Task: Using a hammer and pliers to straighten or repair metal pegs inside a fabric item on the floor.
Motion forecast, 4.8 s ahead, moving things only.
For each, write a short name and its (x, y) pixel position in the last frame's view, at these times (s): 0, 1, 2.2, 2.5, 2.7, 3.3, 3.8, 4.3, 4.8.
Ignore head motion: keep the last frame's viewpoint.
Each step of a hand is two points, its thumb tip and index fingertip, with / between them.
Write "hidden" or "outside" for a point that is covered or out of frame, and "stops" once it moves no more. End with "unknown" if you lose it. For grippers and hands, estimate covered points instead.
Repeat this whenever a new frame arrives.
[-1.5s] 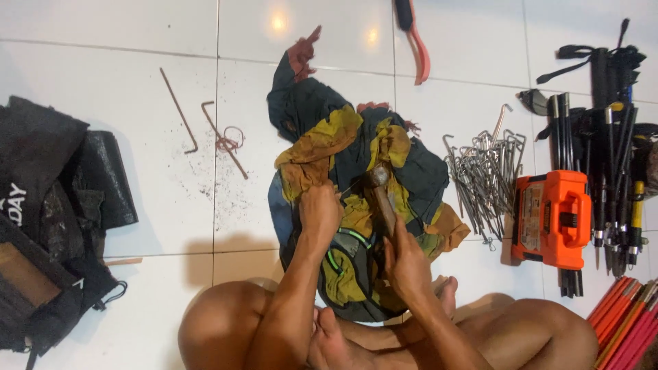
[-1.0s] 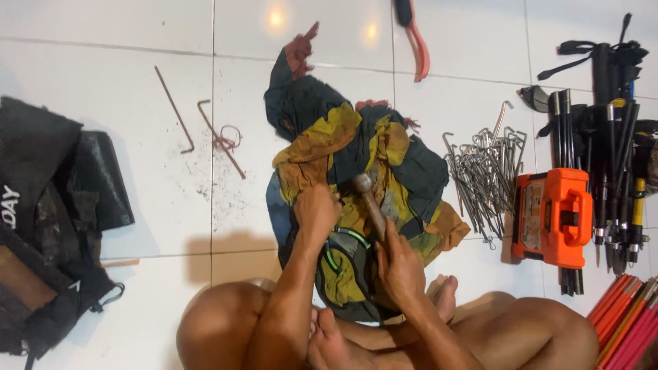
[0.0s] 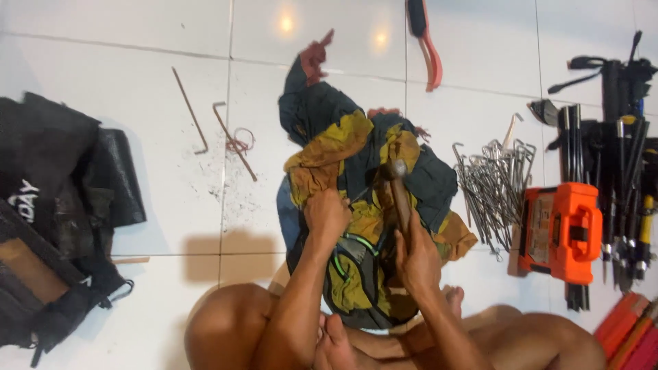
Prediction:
wooden-handled hammer: (402, 206) (393, 216) (417, 221) (417, 222) (416, 222) (417, 220) (414, 220) (420, 224) (408, 223)
thin metal tent peg: (355, 198) (354, 198) (337, 181) (359, 191) (358, 193) (352, 187) (348, 185) (328, 199) (345, 188)
left hand: (345, 194)/(338, 211) (344, 202)/(336, 207) (341, 173)/(341, 175) (359, 192)/(361, 188) (358, 195)/(361, 190) (362, 198)/(360, 214) (331, 170)/(332, 164) (304, 203)/(297, 201) (332, 201)/(323, 200)
right hand: (399, 234)/(416, 208) (394, 248)/(405, 221) (411, 229)/(407, 227) (411, 230)/(408, 229) (411, 230)/(407, 230) (412, 230)/(408, 231) (410, 230)/(407, 227) (408, 237)/(421, 227) (402, 247)/(418, 224)

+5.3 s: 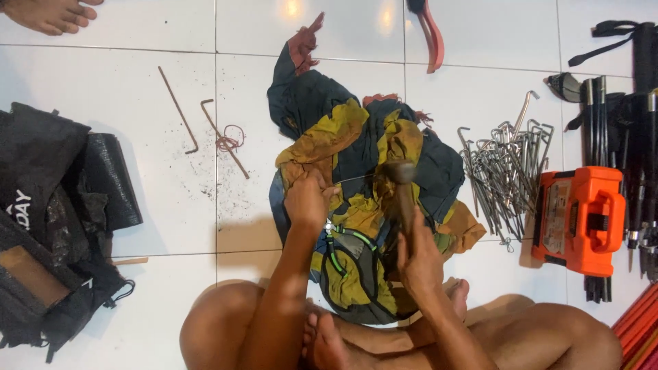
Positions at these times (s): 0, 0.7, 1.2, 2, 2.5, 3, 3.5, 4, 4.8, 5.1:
wooden-handled hammer: (406, 210) (378, 210) (382, 204) (386, 220) (374, 221) (384, 223) (383, 222) (383, 221) (431, 234) (429, 236)
thin metal tent peg: (347, 181) (341, 185) (339, 185) (341, 186) (340, 184) (342, 186) (342, 186) (343, 186) (333, 163) (344, 169)
left hand: (339, 192)/(322, 190) (341, 179)/(325, 188) (339, 187)/(323, 189) (334, 196)/(328, 196) (325, 197)/(329, 193) (329, 199)/(334, 193) (331, 196)/(335, 193) (332, 198)/(336, 193) (331, 169)/(339, 168) (354, 169)/(355, 172)
right hand: (400, 235)/(419, 206) (381, 236)/(391, 206) (385, 232)/(394, 198) (384, 246)/(398, 214) (379, 250)/(384, 217) (384, 248)/(395, 218) (383, 248)/(394, 218) (385, 247)/(395, 217) (421, 255)/(442, 230) (418, 252)/(440, 231)

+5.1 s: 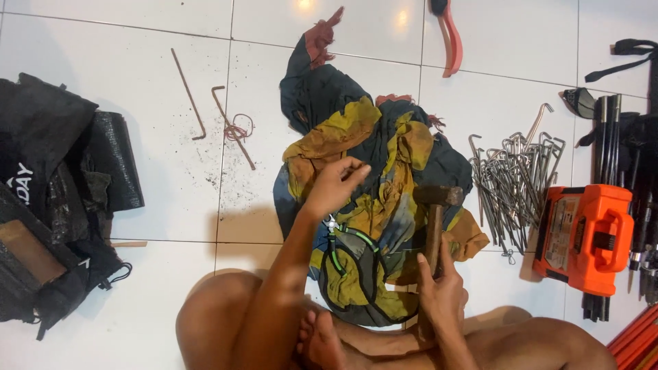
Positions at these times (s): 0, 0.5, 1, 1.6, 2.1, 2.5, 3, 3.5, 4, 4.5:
wooden-handled hammer: (433, 245) (437, 243) (436, 244) (429, 222) (426, 218) (418, 219) (419, 217) (416, 217) (412, 221) (450, 236)
thin metal tent peg: (355, 170) (363, 179) (373, 190) (370, 190) (371, 189) (370, 189) (369, 190) (371, 191) (371, 188) (371, 171)
left hand: (365, 171)/(365, 174) (371, 204)/(359, 206) (364, 192)/(362, 192) (358, 195)/(355, 196) (358, 194)/(356, 195) (358, 193)/(356, 195) (365, 186)/(357, 195) (365, 187)/(358, 195) (360, 194)/(358, 195) (362, 185)/(358, 189)
right hand: (421, 260)/(444, 241) (419, 259)/(440, 238) (418, 260)/(438, 237) (416, 247)/(436, 220) (418, 243)/(435, 217) (414, 246)/(429, 221) (411, 244)/(428, 218) (411, 241)/(426, 215) (413, 251)/(424, 220) (440, 241)/(441, 228)

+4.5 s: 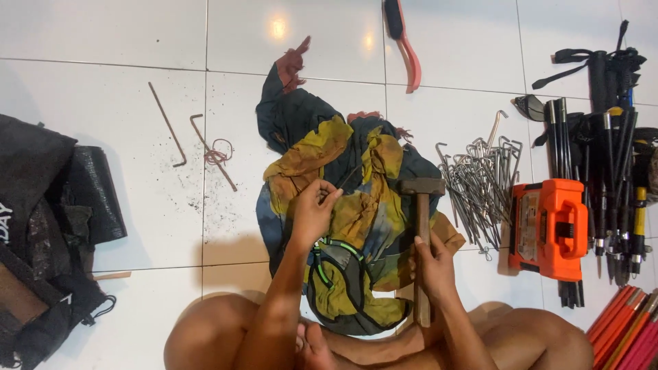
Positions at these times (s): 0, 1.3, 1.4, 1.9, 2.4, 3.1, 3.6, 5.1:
green and black pliers: (323, 250) (324, 265) (328, 264) (359, 297) (360, 303) (364, 301) (372, 293) (374, 300)
thin metal tent peg: (345, 180) (293, 190) (300, 193) (329, 232) (346, 227) (349, 239) (359, 238) (368, 255)
left hand: (338, 194)/(335, 198) (286, 197)/(306, 208) (291, 200)/(308, 217) (321, 230)/(315, 260) (332, 235)/(332, 261) (339, 250)/(338, 269) (352, 240)/(350, 267) (365, 257)/(343, 276)
right hand: (417, 241)/(417, 228) (317, 256)/(335, 257) (322, 257)/(329, 257) (387, 286)/(367, 296) (393, 297)/(355, 290) (397, 283)/(363, 321) (394, 281)/(366, 311) (386, 276)/(375, 328)

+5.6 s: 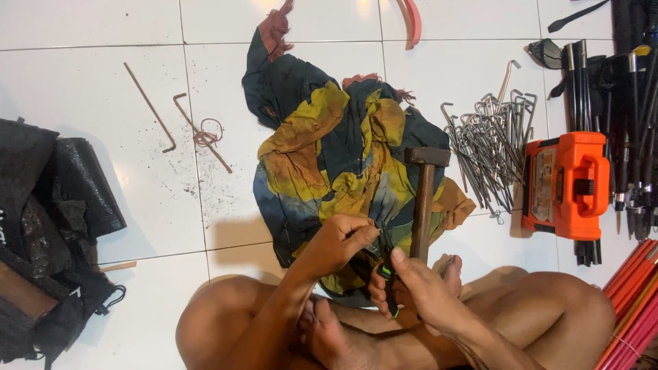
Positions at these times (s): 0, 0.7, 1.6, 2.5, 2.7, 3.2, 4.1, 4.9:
wooden-handled hammer: (423, 207) (423, 207) (423, 207) (423, 207) (423, 207) (423, 207) (384, 188) (380, 188)
green and black pliers: (388, 265) (384, 242) (421, 236) (383, 227) (377, 235) stops
thin metal tent peg: (375, 228) (368, 205) (351, 198) (341, 188) (355, 191) (342, 165) (334, 166) (334, 169)
left hand: (376, 232)/(362, 247) (365, 205)/(363, 229) (349, 206)/(351, 201) (337, 188)/(340, 184) (338, 191)/(334, 183) (331, 173)/(331, 172) (327, 170)/(327, 173) (332, 168)/(328, 179)
right hand: (395, 247)/(382, 289) (392, 224)/(376, 262) (411, 247)/(412, 247) (389, 227)/(375, 225) (396, 206)/(383, 201) (406, 207)/(432, 201) (384, 209)/(396, 207) (382, 208)/(398, 207)

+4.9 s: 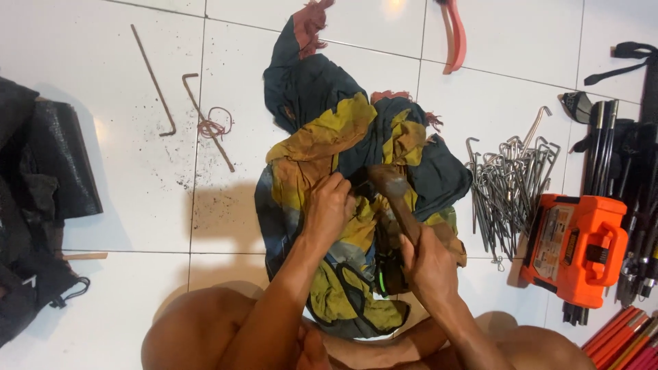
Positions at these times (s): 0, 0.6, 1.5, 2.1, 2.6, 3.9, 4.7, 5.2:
wooden-handled hammer: (406, 219) (414, 220) (417, 217) (433, 248) (429, 263) (430, 228) (420, 211) (401, 218)
thin metal tent peg: (357, 186) (362, 186) (365, 185) (365, 162) (389, 214) (376, 185) (366, 189) hidden
left hand: (355, 185)/(349, 195) (357, 190)/(352, 196) (356, 189)/(355, 196) (337, 170)/(337, 170) (364, 201)/(366, 209) (356, 189)/(351, 200) (355, 193)/(351, 201) (358, 201)/(358, 202)
right hand: (399, 238)/(415, 239) (404, 235)/(430, 238) (402, 233)/(419, 240) (431, 250)/(416, 259) (422, 244)/(439, 231) (426, 247)/(434, 242) (414, 229)/(425, 223) (397, 239)/(411, 230)

